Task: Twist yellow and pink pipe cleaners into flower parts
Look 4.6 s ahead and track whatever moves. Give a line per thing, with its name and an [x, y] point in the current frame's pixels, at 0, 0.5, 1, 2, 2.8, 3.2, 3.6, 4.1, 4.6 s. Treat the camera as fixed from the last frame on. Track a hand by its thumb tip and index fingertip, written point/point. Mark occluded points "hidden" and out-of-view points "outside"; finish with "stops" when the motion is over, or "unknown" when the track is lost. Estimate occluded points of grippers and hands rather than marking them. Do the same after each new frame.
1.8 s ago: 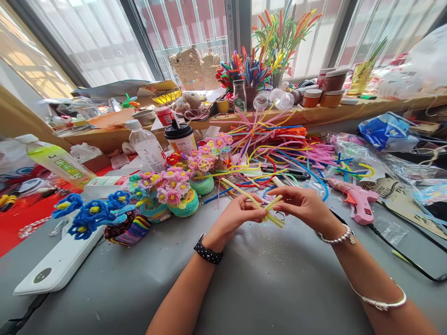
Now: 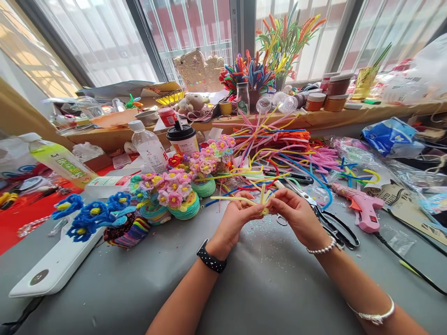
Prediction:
left hand: [266, 206]/[254, 199] [264, 203]/[257, 203] [264, 203]/[247, 198] [260, 200]/[248, 198] [259, 199]/[248, 198] [261, 202]/[248, 198] [262, 201]/[248, 198] [264, 205]/[256, 201] [264, 206]/[254, 201]
right hand: [273, 200]/[274, 201] [274, 206]/[268, 202] [274, 211]/[265, 205] [270, 211]/[262, 207] [272, 206]/[266, 202] [267, 204]/[267, 207] [267, 205]/[264, 209] [270, 202]/[267, 203] [269, 203]/[268, 207]

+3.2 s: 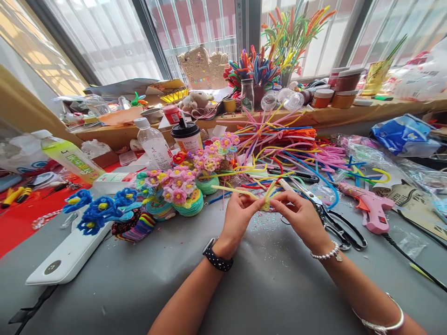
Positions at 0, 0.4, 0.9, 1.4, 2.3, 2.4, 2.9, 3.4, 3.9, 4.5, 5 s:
pale yellow pipe cleaner bundle: [265, 201] [265, 202] [268, 200] [269, 201] [271, 206] [273, 207] [279, 220] [268, 204] [267, 204] [266, 202] [264, 207]
left hand: [266, 199]/[252, 195] [266, 199]/[252, 195] [269, 203]/[260, 198] [269, 203]/[258, 198] [271, 206]/[263, 202] [274, 208]/[265, 205] [284, 223]/[270, 209] [270, 204]/[262, 205] [269, 203]/[256, 200] [267, 200]/[251, 198] [266, 207]/[262, 206]
right hand: [272, 202]/[271, 205] [271, 202]/[269, 207] [275, 200]/[271, 201] [274, 200]/[272, 205] [282, 202]/[275, 191] [283, 204]/[277, 202] [277, 207]/[276, 211] [282, 202]/[271, 198] [281, 205]/[270, 201] [275, 207]/[271, 207] [270, 205]/[273, 212]

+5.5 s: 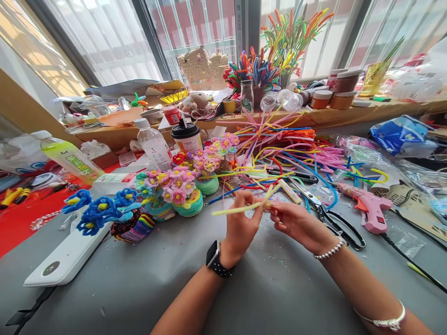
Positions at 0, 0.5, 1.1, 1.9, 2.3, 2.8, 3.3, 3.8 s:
left hand: [264, 205]/[257, 204] [266, 200]/[252, 200] [262, 208]/[265, 211] [268, 200]/[250, 199] [267, 200]/[249, 198] [265, 199]/[251, 196] [265, 196]/[266, 197] [267, 203]/[269, 202]
right hand: [273, 205]/[270, 209] [275, 207]/[268, 204] [268, 206]/[272, 213] [271, 203]/[270, 208] [272, 205]/[268, 208] [272, 205]/[270, 197] [280, 201]/[274, 199] [276, 204]/[273, 206]

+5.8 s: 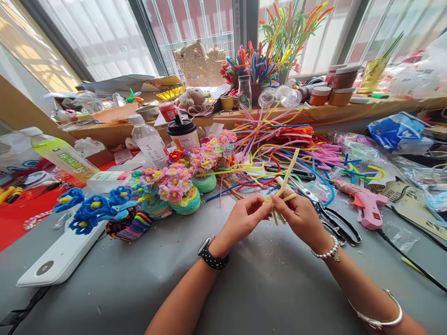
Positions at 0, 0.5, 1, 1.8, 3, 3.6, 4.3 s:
pale yellow pipe cleaner bundle: [277, 195] [278, 195] [276, 196] [276, 195] [270, 201] [274, 202] [263, 195]
left hand: [275, 206]/[273, 211] [270, 202]/[264, 218] [268, 201]/[264, 218] [267, 202]/[266, 217] [276, 209]/[272, 210] [276, 211]/[272, 216] [262, 196]/[261, 194]
right hand: [272, 199]/[271, 210] [273, 199]/[272, 214] [269, 203]/[269, 215] [270, 198]/[273, 218] [274, 199]/[273, 202] [271, 203]/[273, 211] [275, 197]/[273, 195]

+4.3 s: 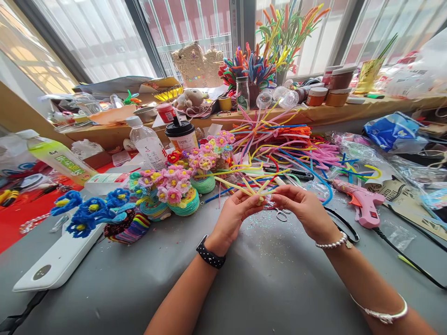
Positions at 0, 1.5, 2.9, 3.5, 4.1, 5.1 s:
right hand: [274, 197]/[272, 196] [276, 194]/[274, 195] [273, 201]/[267, 193] [272, 206]/[262, 202] [271, 200]/[268, 200] [269, 199]/[268, 201]

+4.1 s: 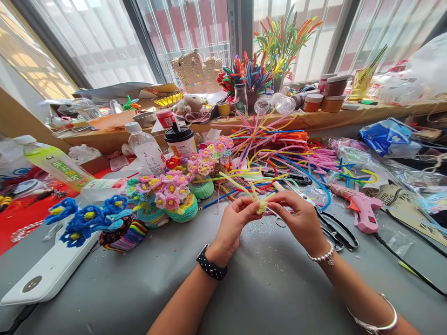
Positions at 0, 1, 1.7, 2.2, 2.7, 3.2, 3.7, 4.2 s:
left hand: [260, 202]/[256, 205] [263, 205]/[262, 207] [268, 211]/[255, 203] [263, 207]/[251, 200] [262, 205]/[249, 202] [258, 211]/[261, 208] [264, 207]/[251, 201] [266, 208]/[253, 201]
right hand: [270, 205]/[267, 205] [268, 205]/[267, 206] [266, 206]/[263, 212] [275, 207]/[268, 205] [272, 209]/[266, 207] [266, 208]/[267, 212] [271, 205]/[269, 211] [269, 205]/[268, 216]

